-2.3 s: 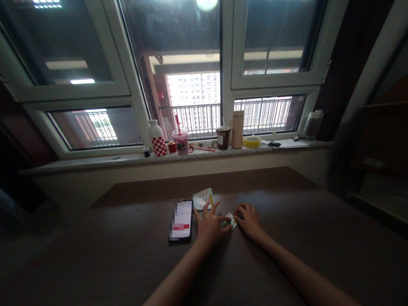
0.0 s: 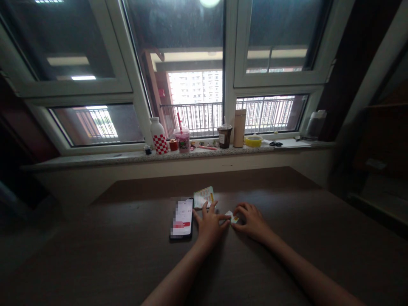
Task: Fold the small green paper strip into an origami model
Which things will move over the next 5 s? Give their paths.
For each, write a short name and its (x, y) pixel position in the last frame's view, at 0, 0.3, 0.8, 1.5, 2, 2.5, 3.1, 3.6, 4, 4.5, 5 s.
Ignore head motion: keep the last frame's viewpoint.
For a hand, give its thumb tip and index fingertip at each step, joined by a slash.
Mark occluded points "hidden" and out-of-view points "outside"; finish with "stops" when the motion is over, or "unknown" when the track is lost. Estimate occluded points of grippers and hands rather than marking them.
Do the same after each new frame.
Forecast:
right hand: (234, 225)/(234, 215) (233, 225)/(234, 215) (235, 217)/(235, 215) (235, 212)/(234, 212) (234, 215)/(234, 213) (234, 225)/(233, 214) (234, 222)/(233, 215) (235, 215)/(234, 213) (235, 213)/(234, 212) (234, 219)/(231, 219) (234, 218)/(230, 216)

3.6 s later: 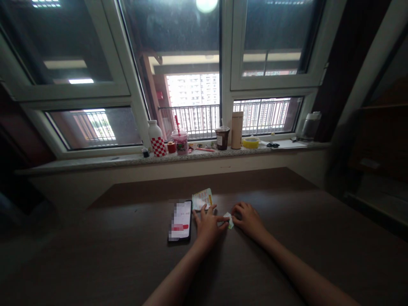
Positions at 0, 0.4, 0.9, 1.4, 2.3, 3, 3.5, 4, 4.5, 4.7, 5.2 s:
left hand: (227, 224)/(228, 218) (227, 224)/(228, 218) (227, 223)/(225, 216) (225, 224)/(226, 218) (226, 223)/(224, 223) (224, 221)/(224, 218) (225, 219)/(228, 217) (226, 219)/(227, 217) (225, 218)/(225, 217) (222, 217)/(222, 218) (226, 224)/(225, 224)
right hand: (233, 216)/(232, 215) (234, 214)/(232, 214) (232, 221)/(229, 221) (233, 220)/(229, 218) (232, 221)/(230, 223) (231, 222)/(231, 224) (230, 220)/(231, 224) (231, 220)/(232, 220) (231, 219)/(230, 218) (231, 222)/(227, 222) (231, 218)/(226, 216)

